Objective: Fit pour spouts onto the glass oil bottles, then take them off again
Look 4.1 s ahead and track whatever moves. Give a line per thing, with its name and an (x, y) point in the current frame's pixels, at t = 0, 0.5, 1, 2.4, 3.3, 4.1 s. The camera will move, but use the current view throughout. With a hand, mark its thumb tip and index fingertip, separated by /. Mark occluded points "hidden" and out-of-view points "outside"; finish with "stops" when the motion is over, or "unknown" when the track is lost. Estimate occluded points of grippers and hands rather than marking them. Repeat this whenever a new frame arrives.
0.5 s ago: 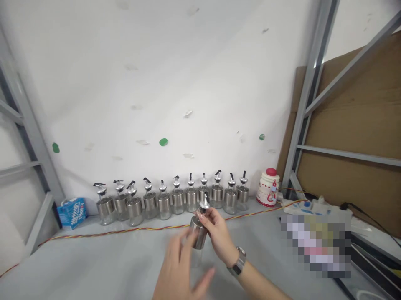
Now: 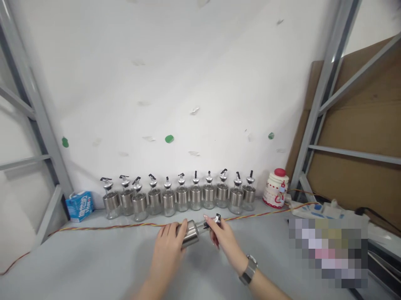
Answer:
glass oil bottle with steel sleeve: (188, 234) (195, 259) (188, 238) (176, 247) (185, 239) (246, 198)
silver pour spout: (216, 220) (225, 223) (212, 230) (218, 218) hidden hidden
black rubber spout stopper: hidden hidden hidden (211, 218) hidden (169, 282)
small black spout lever: (219, 217) (228, 217) hidden hidden hidden hidden
left hand: (176, 245)/(187, 222) (205, 287)/(205, 262) (173, 243)/(188, 223) (176, 250)/(188, 236) (188, 232)/(194, 232) (191, 244)/(178, 219)
right hand: (207, 218)/(209, 227) (212, 229)/(218, 225) (207, 220)/(209, 230) (214, 222)/(211, 214) (192, 248)/(190, 225) (224, 209)/(228, 202)

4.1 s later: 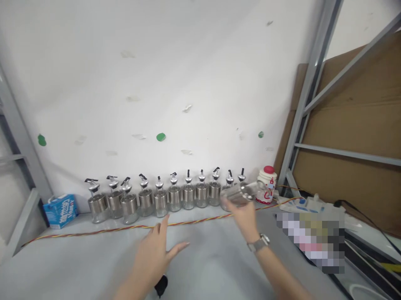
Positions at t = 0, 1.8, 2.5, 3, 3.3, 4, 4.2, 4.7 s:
glass oil bottle with steel sleeve: (238, 196) (252, 193) (248, 189) stops
silver pour spout: hidden (185, 238) (191, 242) (189, 246) (187, 246) (187, 253) (190, 260) (190, 255)
black rubber spout stopper: (161, 286) (180, 243) (185, 245) (184, 251) (183, 256) (182, 265) (185, 272) (185, 263)
small black spout lever: hidden (188, 234) (189, 236) (190, 238) (190, 239) (189, 240) (194, 247) (194, 250)
left hand: (184, 245)/(170, 220) (185, 245)/(184, 238) (189, 249)/(191, 234) (184, 241)/(184, 255) (185, 237)/(190, 253) (184, 238)/(189, 269) (187, 244)/(192, 273) (190, 243)/(191, 263)
right hand: (217, 207)/(221, 200) (250, 203)/(252, 200) (193, 232)/(196, 249) (191, 236)/(190, 252) (192, 235)/(193, 256) (194, 248)/(195, 257) (192, 264)/(197, 250) (187, 254)/(195, 257)

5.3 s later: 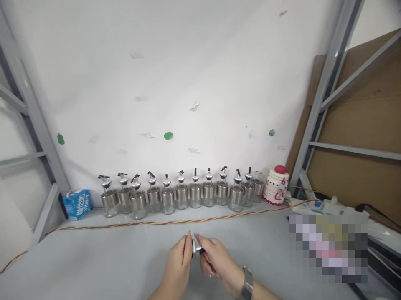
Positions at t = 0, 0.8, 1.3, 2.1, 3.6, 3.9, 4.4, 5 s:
silver pour spout: (196, 247) (198, 247) (193, 242) (199, 236) (189, 231) (195, 234) (198, 240) (198, 246)
black rubber spout stopper: (192, 249) (190, 245) (189, 243) hidden (169, 230) stops
small black spout lever: (201, 251) (203, 250) (200, 240) hidden (182, 215) (194, 220) (191, 234) (190, 239)
left hand: (191, 236)/(194, 250) (190, 240)/(191, 248) (188, 229)/(189, 250) (186, 229)/(185, 225) (184, 225)/(191, 221) (189, 228)/(194, 223) (197, 244)/(196, 225) (192, 239)/(191, 238)
right hand: (197, 231)/(204, 256) (198, 229)/(200, 261) (197, 242)/(200, 251) (202, 224)/(201, 242) (193, 242)/(193, 231) (193, 243)/(191, 239) (199, 251)/(193, 244) (200, 252)/(194, 242)

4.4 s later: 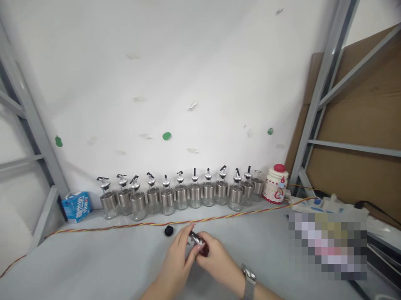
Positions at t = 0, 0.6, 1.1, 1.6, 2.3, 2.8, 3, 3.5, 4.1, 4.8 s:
silver pour spout: (197, 241) (198, 247) (200, 249) (199, 247) (197, 246) (198, 245) (198, 246) (202, 251) (201, 249) (200, 260)
small black spout lever: (191, 234) (190, 239) hidden hidden hidden hidden hidden hidden hidden (168, 222)
left hand: (196, 245)/(195, 225) (192, 240)/(191, 238) (190, 242)/(195, 245) (192, 238)/(198, 241) (192, 232)/(198, 241) (194, 230)/(196, 244) (194, 234)/(196, 241) (195, 244)/(195, 249) (194, 237)/(201, 243) (172, 213)/(178, 228)
right hand: (199, 252)/(193, 244) (200, 252)/(194, 243) (200, 253)/(197, 250) (200, 253)/(195, 246) (197, 251)/(194, 243) (195, 250)/(192, 240) (196, 250)/(195, 243) (198, 252)/(198, 259) (201, 250)/(197, 255) (202, 258)/(199, 260)

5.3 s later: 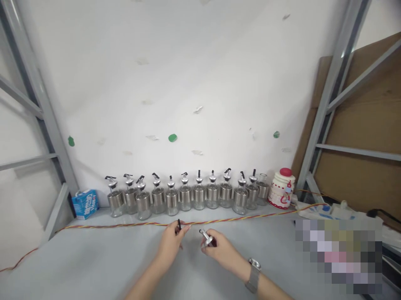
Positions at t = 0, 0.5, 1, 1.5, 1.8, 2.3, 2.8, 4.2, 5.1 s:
silver pour spout: (207, 239) (203, 244) (203, 249) (199, 245) (201, 246) (199, 243) (215, 229) (184, 233) hidden
small black spout lever: (179, 225) (191, 226) stops
glass oil bottle with steel sleeve: (241, 200) (241, 200) (241, 200) (241, 200) (241, 200) (241, 200) (241, 200) (240, 199) (208, 261)
silver pour spout with black lever: (242, 180) (242, 180) (242, 180) (242, 180) (242, 180) (242, 180) (242, 180) (241, 180) (187, 224)
left hand: (188, 224)/(186, 226) (193, 232)/(197, 239) (196, 233)/(198, 243) (195, 237)/(193, 247) (196, 240)/(195, 251) (194, 231)/(193, 240) (178, 225)/(178, 228) (175, 222)/(175, 222) (183, 220)/(193, 219)
right hand: (205, 250)/(204, 245) (199, 260)/(196, 252) (199, 268)/(196, 259) (198, 253)/(196, 256) (197, 255)/(197, 256) (206, 249)/(195, 242) (213, 233)/(210, 226) (234, 196)/(243, 193) (207, 243)/(194, 263)

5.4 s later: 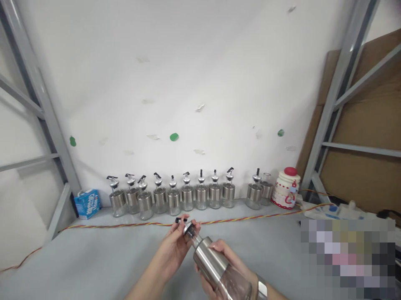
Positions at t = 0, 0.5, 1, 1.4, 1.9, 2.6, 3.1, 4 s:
glass oil bottle with steel sleeve: (214, 266) (212, 269) (220, 270) (214, 271) (208, 252) (214, 271) (207, 252) (248, 200)
silver pour spout with black lever: (187, 227) (189, 231) (188, 231) (188, 231) (183, 230) (185, 231) (182, 231) (171, 224)
left hand: (184, 221)/(188, 217) (188, 223)/(187, 220) (184, 222)/(188, 219) (188, 221)/(191, 221) (187, 220)/(188, 221) (185, 220)/(188, 219) (184, 218)/(186, 218) (173, 213)/(175, 214)
right hand: (210, 243)/(199, 260) (203, 267)/(200, 260) (214, 246)/(203, 270) (205, 271)/(202, 260) (212, 264)/(204, 237) (208, 263)/(201, 268) (208, 266)/(205, 240) (239, 204)/(250, 192)

